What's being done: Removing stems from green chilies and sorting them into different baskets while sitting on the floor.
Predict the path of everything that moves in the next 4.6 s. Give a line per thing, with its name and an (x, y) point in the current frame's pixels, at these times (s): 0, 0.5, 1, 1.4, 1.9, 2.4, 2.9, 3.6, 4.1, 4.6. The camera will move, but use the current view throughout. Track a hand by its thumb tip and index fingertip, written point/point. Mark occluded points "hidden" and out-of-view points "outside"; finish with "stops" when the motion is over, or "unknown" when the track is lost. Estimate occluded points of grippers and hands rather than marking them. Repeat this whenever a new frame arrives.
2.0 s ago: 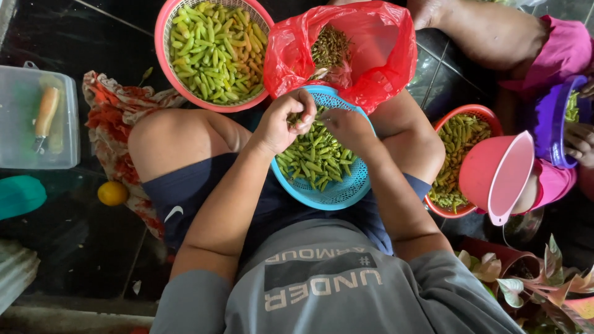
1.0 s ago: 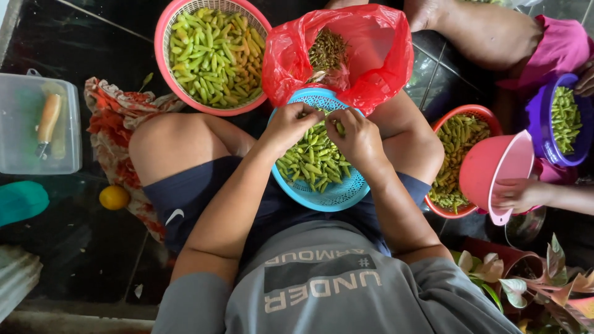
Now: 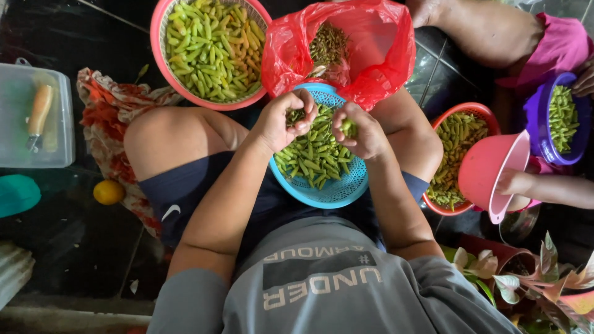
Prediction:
small bunch of green chilies: (347, 127) (346, 126) (344, 125) (336, 117) (347, 128) hidden hidden (347, 86) (248, 29) hidden
left hand: (305, 101)/(309, 106) (308, 107)/(316, 106) (323, 121)/(320, 128) (327, 113)/(329, 125) (310, 102)/(318, 108) (307, 105)/(317, 107) (308, 105)/(319, 105) (308, 103)/(318, 104) (312, 104)/(319, 110) (306, 97)/(316, 98)
right hand: (350, 107)/(342, 117) (314, 140)/(323, 133) (332, 128)/(337, 118) (341, 113)/(343, 114) (346, 108)/(334, 106) (309, 135)/(317, 133) (303, 130)/(313, 119) (329, 89)/(331, 91) (234, 44)/(228, 13) (311, 122)/(322, 126)

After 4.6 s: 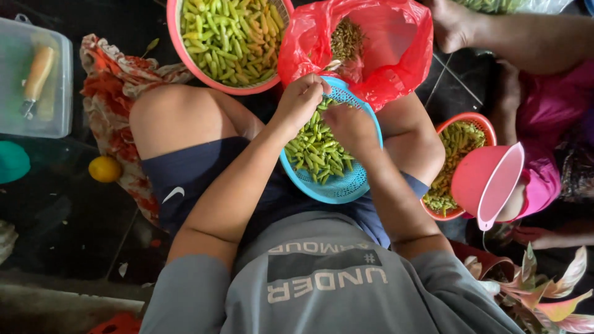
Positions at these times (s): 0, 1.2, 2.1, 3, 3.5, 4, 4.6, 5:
handful of green chilies: hidden (343, 110) (346, 112) (355, 116) (359, 119) (344, 108) (348, 109) (352, 109)
bunch of chili stems: hidden hidden hidden (307, 103) (321, 106) (318, 105) (313, 104) hidden
left hand: (321, 89)/(331, 90) (341, 107)/(340, 106) (342, 110)/(341, 110) (316, 91)/(320, 93) (344, 114)/(332, 112) (342, 105)/(340, 108) (323, 93)/(328, 94) (325, 86)/(330, 98)
right hand: (322, 115)/(332, 120) (336, 119)/(344, 108) (339, 119)/(348, 113) (313, 133)/(316, 130) (344, 119)/(349, 113) (341, 116)/(348, 110) (335, 113)/(328, 111) (310, 123)/(318, 118)

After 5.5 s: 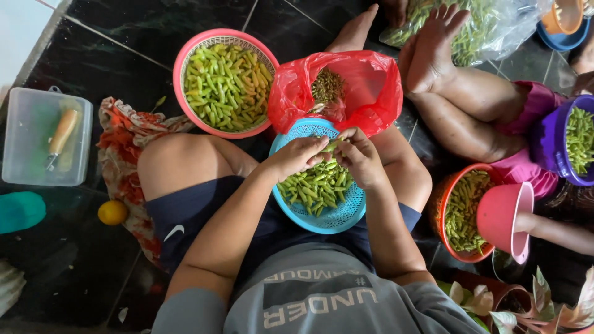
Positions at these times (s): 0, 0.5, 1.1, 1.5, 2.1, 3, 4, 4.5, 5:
handful of green chilies: (331, 146) (332, 144) (328, 141) hidden hidden (332, 149) (330, 150) (346, 146) (327, 147)
left hand: (325, 137)/(329, 154) (326, 144)/(325, 152) (325, 143)/(324, 151) (300, 123)/(305, 130) (300, 132)/(309, 131) (325, 153)/(323, 161) (322, 152)/(326, 165) (331, 167)/(331, 172) (319, 140)/(313, 143)
right hand: (341, 144)/(340, 138) (338, 136)/(339, 137) (337, 136)/(332, 135) (334, 135)/(327, 128) (299, 167)/(304, 162) (336, 148)/(337, 146) (344, 137)/(339, 143) (351, 138)/(344, 147) (320, 149)/(323, 141)

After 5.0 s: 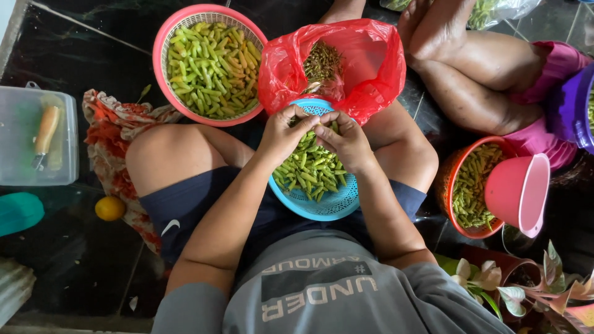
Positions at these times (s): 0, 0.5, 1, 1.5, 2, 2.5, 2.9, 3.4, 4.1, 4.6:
handful of green chilies: (327, 128) (336, 143) (334, 134) (332, 124) (328, 128) (344, 129) hidden hidden (326, 123) (323, 122)
bunch of chili stems: (294, 122) (295, 129) (297, 130) (299, 130) (301, 131) (294, 132) (288, 133) (288, 132) (293, 130) (297, 129)
left hand: (318, 120)/(312, 125) (304, 113)/(309, 118) (301, 106)/(308, 125) (322, 128)/(322, 144) (321, 134)/(320, 137) (311, 124)/(313, 129) (297, 122)/(302, 122) (294, 121)/(298, 121) (319, 131)/(318, 136) (318, 128)/(319, 129)
right hand: (320, 129)/(323, 121) (332, 124)/(324, 127) (310, 161)/(306, 157) (336, 124)/(327, 117) (340, 120)/(331, 119) (348, 110)/(342, 116) (310, 138)/(309, 135) (304, 142)/(313, 141) (329, 125)/(319, 118) (331, 119)/(320, 115)

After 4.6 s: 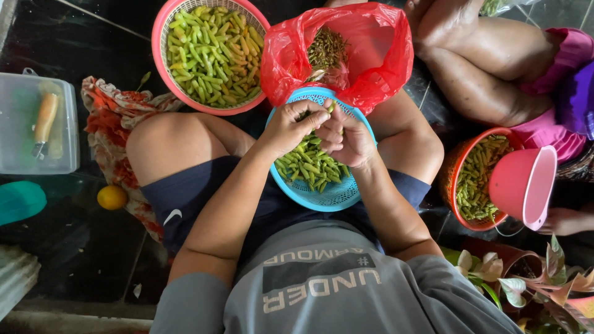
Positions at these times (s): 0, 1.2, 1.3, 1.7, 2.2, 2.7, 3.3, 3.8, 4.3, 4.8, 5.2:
handful of green chilies: (329, 109) (328, 118) (334, 114) (334, 119) (351, 122) (344, 115) (335, 105) (332, 107) (337, 114) (357, 123) (346, 119)
bunch of chili stems: (303, 115) hidden hidden hidden hidden (295, 125) (301, 121) (306, 118) (301, 120) stops
left hand: (325, 115)/(325, 116) (311, 111)/(316, 114) (321, 112)/(321, 123) (330, 126)/(328, 136) (315, 116)/(315, 126) (305, 113)/(311, 116) (318, 114)/(320, 118) (326, 120)/(325, 120) (323, 120)/(324, 131) (306, 108)/(318, 108) (311, 107)/(317, 113)
right hand: (338, 105)/(327, 101) (331, 122)/(327, 122) (340, 114)/(334, 114) (341, 107)/(337, 116) (355, 103)/(349, 109) (319, 125)/(326, 124) (338, 106)/(333, 109) (339, 106)/(335, 113) (338, 111)/(336, 117) (366, 98)/(355, 115) (324, 141)/(325, 141)

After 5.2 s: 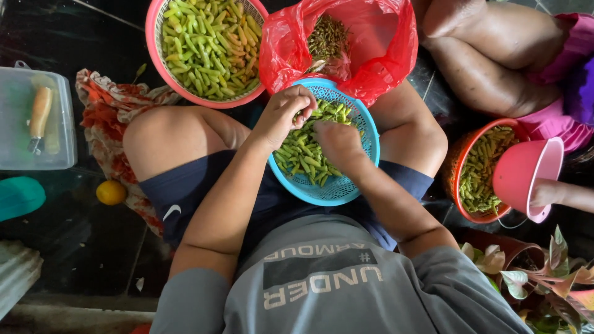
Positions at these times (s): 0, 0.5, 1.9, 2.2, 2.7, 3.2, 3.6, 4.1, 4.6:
handful of green chilies: (345, 112) (330, 107) (342, 125) (342, 106) (345, 110) (344, 107) (298, 59) hidden hidden
left hand: (309, 99)/(316, 106) (313, 102)/(316, 105) (337, 132)/(325, 147) (327, 120)/(325, 131) (325, 110)/(321, 125) (324, 111)/(323, 124) (314, 105)/(322, 91) (312, 108)/(313, 109) (312, 113)/(312, 112)
right hand: (324, 134)/(325, 134) (337, 112)/(332, 110) (343, 108)/(334, 117) (335, 111)/(334, 106) (341, 106)/(336, 101) (350, 86)/(337, 90) (288, 51)/(282, 47) (223, 71)/(194, 48) (234, 68)/(199, 41)

